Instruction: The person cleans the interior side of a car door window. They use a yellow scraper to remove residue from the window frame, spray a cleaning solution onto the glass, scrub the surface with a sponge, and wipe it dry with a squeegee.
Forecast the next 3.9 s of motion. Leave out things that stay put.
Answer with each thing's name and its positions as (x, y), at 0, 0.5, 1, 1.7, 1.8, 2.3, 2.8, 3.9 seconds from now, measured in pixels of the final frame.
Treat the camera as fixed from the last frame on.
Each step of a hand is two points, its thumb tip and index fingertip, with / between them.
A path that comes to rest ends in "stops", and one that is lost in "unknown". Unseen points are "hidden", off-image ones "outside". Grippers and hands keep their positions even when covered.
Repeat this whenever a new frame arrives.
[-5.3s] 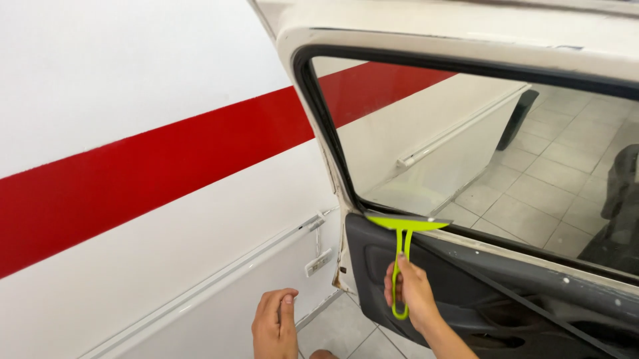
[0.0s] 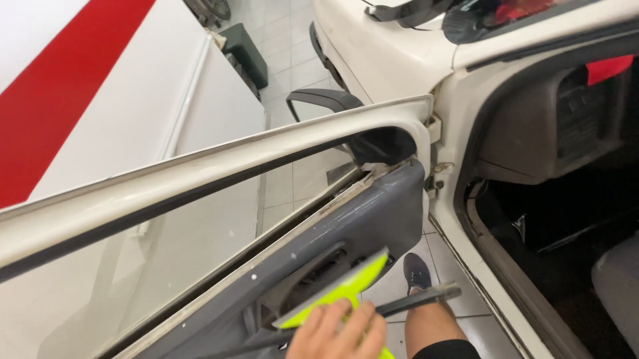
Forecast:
yellow-green squeegee: (347, 304) outside outside outside outside (151, 317) (329, 217) (537, 293)
crumpled white paper towel: hidden hidden hidden hidden hidden hidden outside (311, 258)
left hand: (373, 316)/(371, 314) outside outside outside outside outside outside/(134, 349) (300, 234)/(290, 256)

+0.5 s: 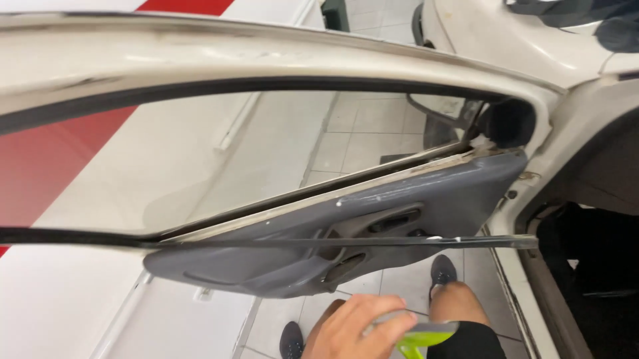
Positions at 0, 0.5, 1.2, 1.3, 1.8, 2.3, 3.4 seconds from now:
yellow-green squeegee: (414, 341) (350, 347) (169, 224) (164, 225) (246, 203) (434, 165) (600, 301)
crumpled white paper towel: hidden hidden hidden hidden hidden (245, 255) (401, 196)
left hand: (409, 334)/(416, 318) (300, 347)/outside (246, 356)/outside (250, 355)/outside (242, 333)/(253, 332) (227, 237)/(223, 225) (398, 173)/(384, 189)

